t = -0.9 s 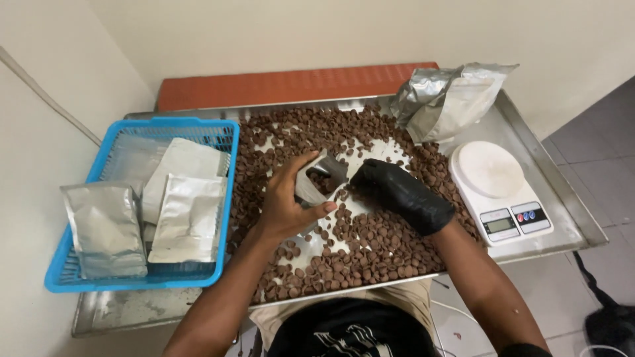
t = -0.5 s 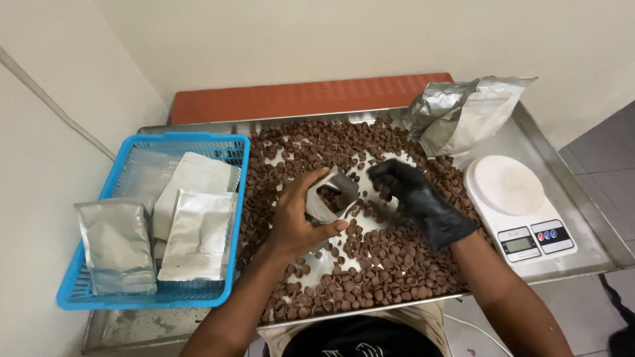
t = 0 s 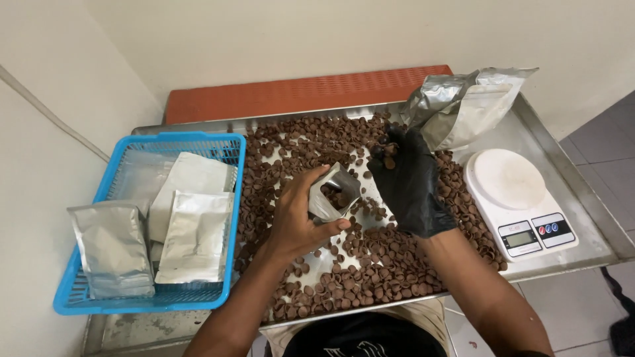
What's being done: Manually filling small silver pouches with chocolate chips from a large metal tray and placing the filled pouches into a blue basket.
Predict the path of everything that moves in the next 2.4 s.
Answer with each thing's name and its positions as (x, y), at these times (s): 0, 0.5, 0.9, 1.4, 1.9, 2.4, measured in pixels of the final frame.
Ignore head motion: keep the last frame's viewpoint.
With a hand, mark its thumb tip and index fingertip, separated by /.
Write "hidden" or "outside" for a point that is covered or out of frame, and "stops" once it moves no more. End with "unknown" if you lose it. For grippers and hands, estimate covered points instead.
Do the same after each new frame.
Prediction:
handful of chocolate chips: (386, 154) (382, 149) (386, 143) (384, 141) (368, 146) hidden
right hand: (402, 129)/(385, 126) (411, 127)/(390, 120) (420, 126)/(396, 120) (425, 128)/(398, 113) (401, 130)/(373, 118) (420, 176)/(383, 149)

